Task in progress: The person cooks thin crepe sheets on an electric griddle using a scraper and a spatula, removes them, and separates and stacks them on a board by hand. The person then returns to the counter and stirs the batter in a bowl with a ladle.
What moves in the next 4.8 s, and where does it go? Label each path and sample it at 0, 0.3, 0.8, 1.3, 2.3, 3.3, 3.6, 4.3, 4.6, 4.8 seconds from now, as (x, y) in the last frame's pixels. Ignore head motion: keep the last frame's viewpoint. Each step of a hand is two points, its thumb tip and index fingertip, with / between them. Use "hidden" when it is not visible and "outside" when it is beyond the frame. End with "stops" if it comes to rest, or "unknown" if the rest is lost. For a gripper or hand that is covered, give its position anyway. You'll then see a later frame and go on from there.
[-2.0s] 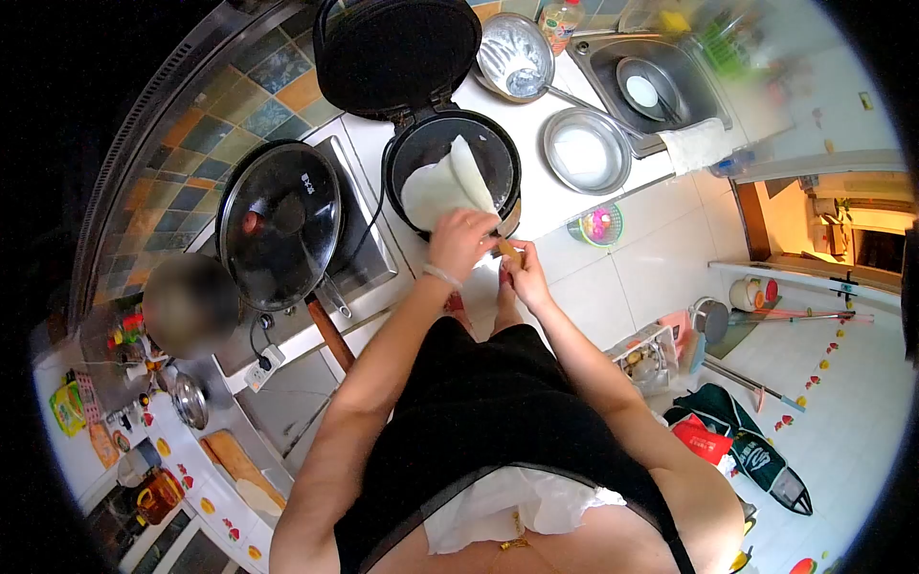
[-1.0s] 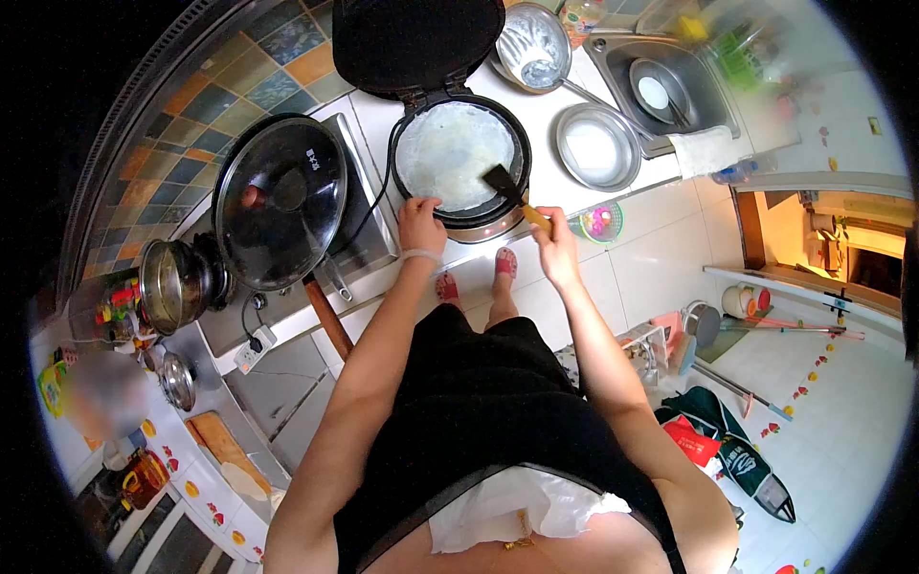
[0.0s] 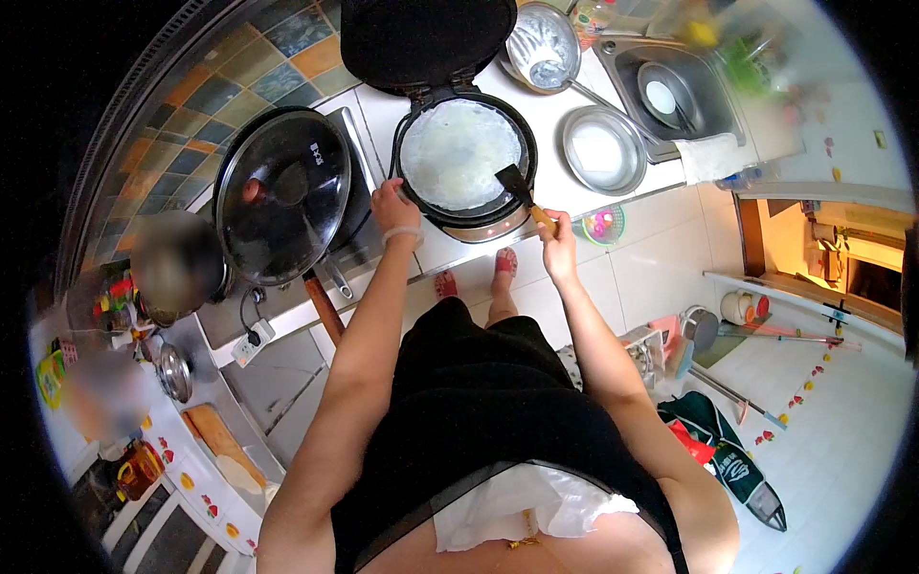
thin white crepe: (459, 155) (459, 155) (459, 155) (459, 155) (461, 148) (334, 238) (235, 406) (217, 494) (196, 493) (196, 487)
black spatula with wooden handle: (528, 202) (538, 184) (499, 201) (509, 237) (475, 200) (413, 250) (289, 385) (264, 450) (222, 436) (205, 447)
left hand: (403, 200)/(399, 183) (404, 203)/(402, 185) (407, 206)/(404, 187) (428, 224)/(432, 204) (433, 212)/(429, 185) (379, 287)/(363, 292) (274, 436)/(264, 453) (214, 502)/(213, 504) (192, 496)/(192, 498) (183, 490)/(184, 492)
right hand: (541, 224)/(545, 214) (547, 207)/(555, 197) (516, 223)/(519, 215) (526, 251)/(530, 250) (475, 208)/(474, 209) (437, 260)/(428, 249) (316, 391)/(311, 379) (278, 447)/(274, 447) (243, 450)/(241, 450) (218, 461)/(219, 459)

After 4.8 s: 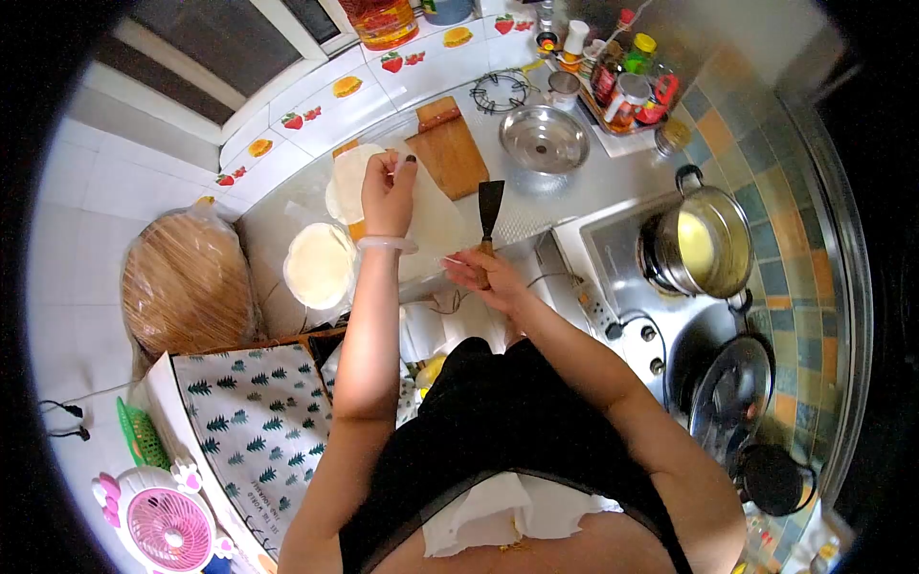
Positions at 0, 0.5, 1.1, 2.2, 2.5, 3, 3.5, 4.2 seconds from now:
thin white crepe: (431, 215) (420, 181) (419, 115) (443, 144) stops
black spatula with wooden handle: (488, 230) (487, 138) (474, 100) (488, 182) (547, 240) (650, 477) (637, 560) (666, 532)
left hand: (411, 162)/(405, 162) (369, 163)/(375, 163) (385, 122)/(385, 122) (432, 191)/(430, 174) (495, 231)/(500, 211) (628, 455)/(647, 446) (640, 546)/(655, 545) (671, 532)/(679, 532)
right hand: (467, 255)/(466, 252) (462, 169)/(473, 166) (458, 124)/(464, 121) (472, 203)/(481, 207) (517, 254)/(529, 264) (625, 477)/(623, 483) (622, 563)/(622, 559) (657, 533)/(658, 536)

